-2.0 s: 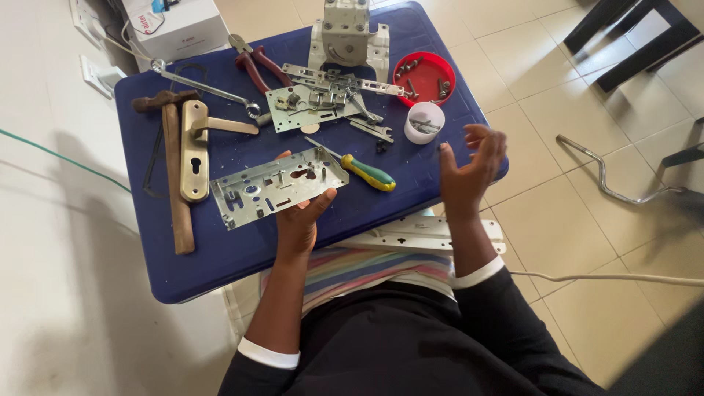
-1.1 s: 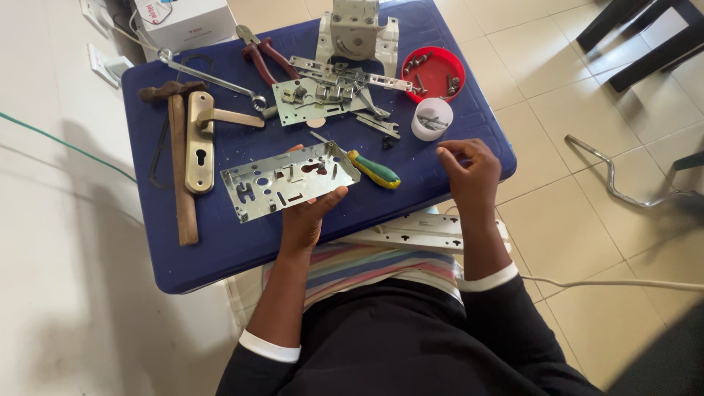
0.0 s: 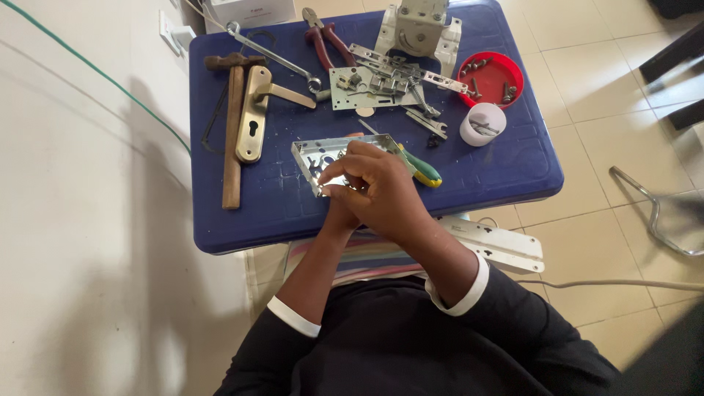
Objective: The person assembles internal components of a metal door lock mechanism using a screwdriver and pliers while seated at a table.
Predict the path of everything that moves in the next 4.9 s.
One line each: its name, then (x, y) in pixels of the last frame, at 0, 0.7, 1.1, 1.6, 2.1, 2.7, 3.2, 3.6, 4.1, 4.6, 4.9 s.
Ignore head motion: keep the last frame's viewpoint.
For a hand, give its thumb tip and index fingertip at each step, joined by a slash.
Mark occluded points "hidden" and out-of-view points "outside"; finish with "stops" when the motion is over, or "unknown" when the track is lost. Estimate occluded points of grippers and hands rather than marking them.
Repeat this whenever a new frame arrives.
silver metal lock case: (336, 157) (353, 157) (350, 162) (353, 161) (383, 178) (390, 207) (389, 210) (386, 214) (380, 209) (368, 167) (353, 149)
left hand: (385, 179)/(373, 151) (374, 175)/(372, 166) (379, 176)/(375, 159) (379, 166)/(371, 158) (309, 174)/(343, 157) (349, 156)/(360, 190) (357, 165)/(360, 190) (358, 173)/(366, 195) (324, 185)/(362, 183) (304, 152)/(376, 147) (331, 175)/(330, 134)
right hand: (327, 195)/(327, 182) (330, 194)/(328, 185) (322, 194)/(323, 164) (331, 178)/(326, 163) (365, 171)/(360, 153) (373, 206)/(374, 190) (376, 209)/(376, 193) (371, 216)/(374, 200) (377, 215)/(374, 200) (383, 187)/(377, 186) (401, 191)/(401, 155)

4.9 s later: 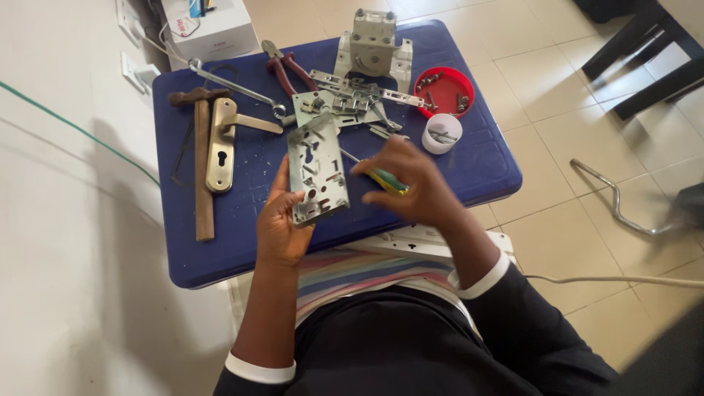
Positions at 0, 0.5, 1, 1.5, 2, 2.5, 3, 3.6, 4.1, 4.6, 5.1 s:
silver metal lock case: (318, 168) (328, 177) (319, 168) (315, 156) (343, 160) (299, 145) (298, 135) (288, 129) (296, 134) stops
green and yellow screwdriver: (381, 177) (381, 177) (377, 169) (372, 210) (348, 202) (367, 205) (373, 208) (359, 210) (357, 206) (359, 201) (361, 200)
left hand: (299, 195)/(296, 156) (315, 193)/(314, 157) (312, 188)/(306, 157) (280, 164)/(313, 141) (294, 168)/(353, 169) (286, 171)/(316, 150) (301, 164)/(297, 130) (289, 159)/(287, 125) (294, 159)/(297, 135) (262, 147)/(297, 128) (273, 153)/(299, 133)
right hand: (365, 204)/(360, 171) (421, 177)/(409, 168) (381, 185)/(385, 159) (388, 226)/(374, 201) (355, 222)/(348, 192) (381, 224)/(371, 195) (384, 205)/(371, 202) (362, 221)/(364, 199) (356, 210)/(356, 196) (364, 209)/(365, 188) (367, 205)/(365, 192)

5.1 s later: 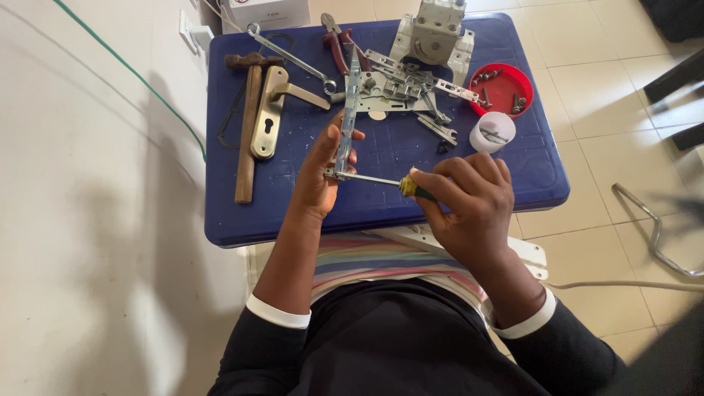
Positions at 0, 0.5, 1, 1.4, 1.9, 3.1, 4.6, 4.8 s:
silver metal lock case: (349, 112) (353, 108) (347, 102) (342, 100) (335, 96) (322, 91) stops
left hand: (327, 129)/(350, 114) (322, 132)/(358, 109) (328, 155)/(350, 103) (331, 165)/(346, 100) (333, 168)/(341, 96) (327, 160)/(328, 91) (318, 158)/(328, 94) (313, 144)/(326, 98)
right hand: (414, 195)/(416, 181) (414, 193)/(420, 176) (415, 193)/(425, 169) (416, 192)/(425, 171) (416, 199)/(419, 168) (430, 192)/(426, 174) (417, 196)/(417, 184) (423, 198)/(421, 178)

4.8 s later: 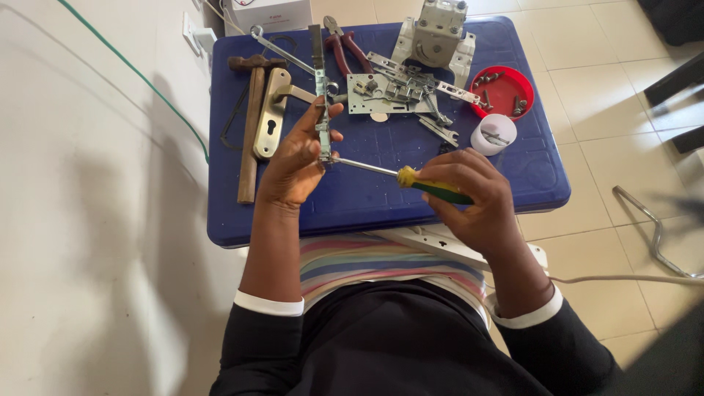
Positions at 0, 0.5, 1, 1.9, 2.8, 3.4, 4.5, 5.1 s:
silver metal lock case: (322, 97) (329, 98) (328, 104) (336, 101) (364, 125) (384, 139) (377, 168) (368, 172)
green and yellow screwdriver: (417, 180) (422, 171) (411, 189) (423, 187) (445, 175) (431, 168) (435, 172) (444, 174)
left hand: (316, 145)/(328, 100) (334, 160)/(336, 100) (321, 166)/(333, 104) (332, 170)/(340, 101) (355, 164)/(373, 125) (386, 193)/(375, 127) (360, 219)/(365, 155) (354, 219)/(356, 161)
right hand: (424, 198)/(423, 178) (423, 194)/(428, 160) (416, 213)/(415, 181) (429, 211)/(428, 178) (447, 186)/(450, 165) (431, 178)/(438, 157) (469, 171)/(475, 164) (449, 192)/(451, 182)

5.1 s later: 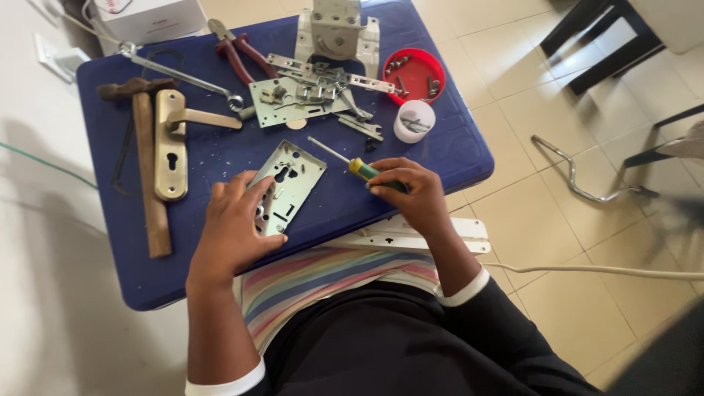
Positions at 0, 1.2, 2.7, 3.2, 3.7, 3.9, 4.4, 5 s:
silver metal lock case: (286, 187) (298, 184) (303, 185) (291, 191) (295, 192) (295, 190) (288, 190) (287, 195)
green and yellow screwdriver: (366, 173) (457, 134) (454, 138) stops
small metal bracket: hidden hidden (350, 183) (347, 185) (341, 185) (345, 184) (337, 190) (338, 190)
left hand: (282, 242)/(270, 178) (284, 242)/(284, 179) (295, 229)/(294, 177) (330, 216)/(322, 161) (335, 212)/(320, 166) (325, 207)/(318, 167) (318, 210)/(313, 170) (337, 211)/(324, 171)
right hand: (374, 192)/(375, 181) (450, 148)/(455, 146) (356, 191)/(357, 185) (353, 189)/(348, 179) (351, 188)/(342, 183) (353, 189)/(346, 179) (347, 192)/(338, 184) (346, 193)/(338, 185)

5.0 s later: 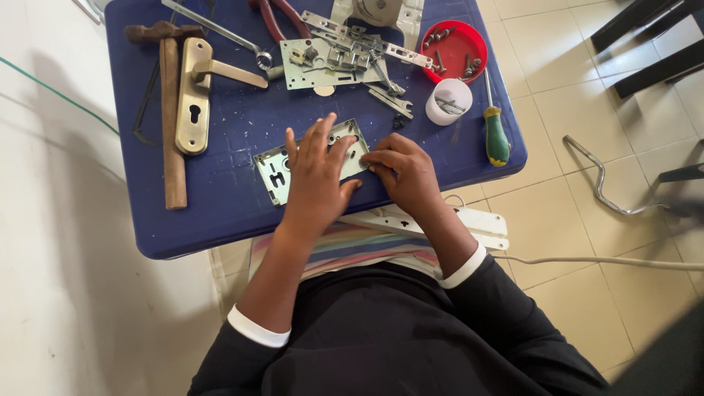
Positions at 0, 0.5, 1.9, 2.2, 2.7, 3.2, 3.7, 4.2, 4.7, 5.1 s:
left hand: (360, 184)/(353, 141) (363, 177)/(361, 154) (362, 158)/(358, 158) (364, 158)/(360, 156) (317, 132)/(310, 122) (364, 164)/(367, 160) (366, 167)/(369, 156) (371, 169)/(368, 152) (372, 167)/(372, 158) (375, 166)/(373, 158)
right hand: (372, 167)/(365, 158) (377, 169)/(369, 149) (372, 170)/(372, 154) (369, 170)/(375, 157) (367, 167)/(376, 159) (369, 170)/(379, 155) (382, 174)/(375, 140) (381, 175)/(375, 133) (385, 173)/(375, 136) (383, 172)/(376, 140)

